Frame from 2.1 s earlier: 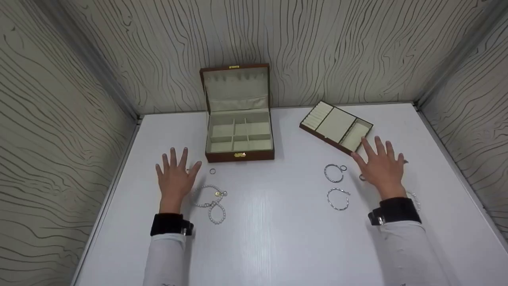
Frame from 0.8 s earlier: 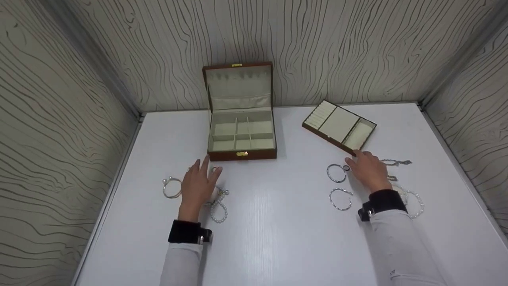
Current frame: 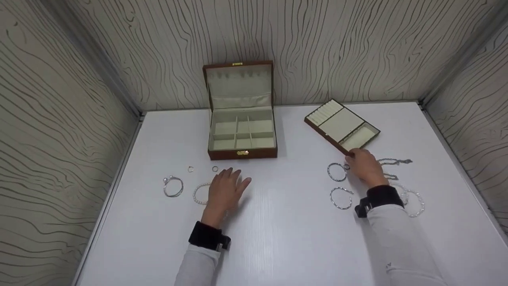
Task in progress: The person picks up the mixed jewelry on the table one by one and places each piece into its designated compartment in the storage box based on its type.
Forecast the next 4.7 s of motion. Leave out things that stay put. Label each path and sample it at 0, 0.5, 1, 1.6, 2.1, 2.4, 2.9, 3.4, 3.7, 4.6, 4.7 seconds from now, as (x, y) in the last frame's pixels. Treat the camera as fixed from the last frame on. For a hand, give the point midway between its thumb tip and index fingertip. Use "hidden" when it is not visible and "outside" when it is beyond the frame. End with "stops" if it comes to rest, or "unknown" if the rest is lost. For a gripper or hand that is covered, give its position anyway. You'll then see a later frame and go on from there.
brown jewelry tray with cream lining: (342, 127) (342, 132) (342, 133) (332, 142) (320, 164) (313, 178) (301, 184) (276, 186) stops
left hand: (250, 182) (254, 184) (257, 183) (261, 182) (277, 185) (281, 186) (273, 196) (248, 199) stops
right hand: (354, 161) (363, 160) (366, 164) (366, 164) (360, 179) (354, 192) (342, 199) (316, 199) stops

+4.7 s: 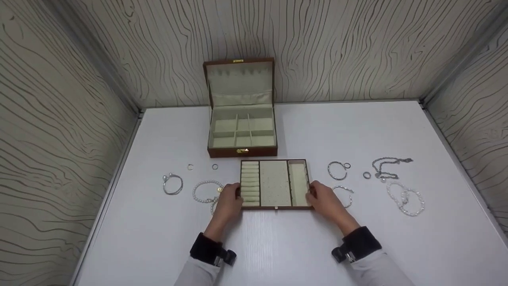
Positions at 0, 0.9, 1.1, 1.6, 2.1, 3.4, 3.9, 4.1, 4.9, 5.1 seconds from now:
thick silver ring: (367, 175) (367, 175) (367, 175) (367, 174) (368, 175) (326, 184) (286, 187) (276, 190) (251, 197) (250, 198)
right hand: (314, 198) (371, 176) (374, 178) (372, 180) (375, 182) (333, 182) (294, 195) (284, 199) (258, 204) (259, 204)

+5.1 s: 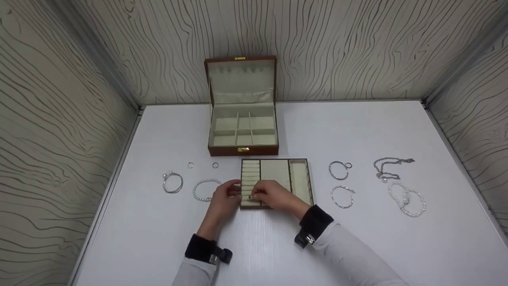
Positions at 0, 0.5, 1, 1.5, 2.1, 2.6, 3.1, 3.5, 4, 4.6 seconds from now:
right hand: (259, 203) (257, 206) (257, 205) (258, 204) (257, 204) (258, 204) (257, 205) (258, 204) (257, 203) (302, 185)

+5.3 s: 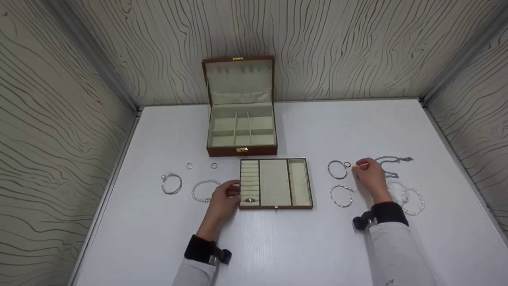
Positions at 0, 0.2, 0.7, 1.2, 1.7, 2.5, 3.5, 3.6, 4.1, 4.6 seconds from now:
thin dark metal ring: (347, 164) (347, 164) (347, 165) (347, 165) (348, 165) (297, 172) (250, 194) stops
right hand: (361, 172) (357, 172) (353, 172) (354, 173) (356, 172) (303, 177) (255, 199) stops

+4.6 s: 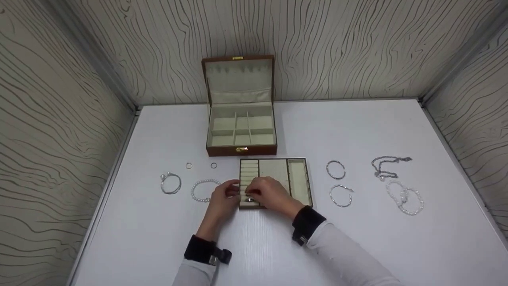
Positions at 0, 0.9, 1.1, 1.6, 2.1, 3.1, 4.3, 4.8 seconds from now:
right hand: (254, 201) (254, 204) (254, 205) (256, 204) (255, 202) (256, 198) (314, 178) (313, 179)

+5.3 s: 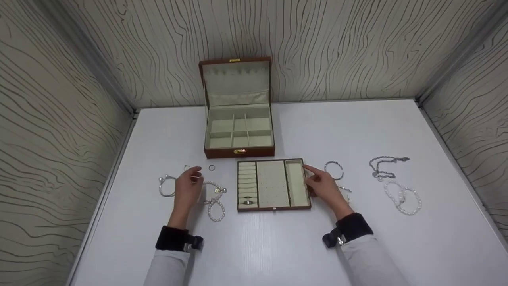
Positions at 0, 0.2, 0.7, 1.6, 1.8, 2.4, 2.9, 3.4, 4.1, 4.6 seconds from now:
thin open silver ring: (187, 168) (187, 168) hidden hidden hidden (199, 176) (223, 177) (239, 185) (247, 189) (248, 192)
left hand: (209, 179) (197, 175) (193, 171) (192, 179) (192, 180) (206, 180) (229, 183) (245, 193) (254, 197) (254, 198)

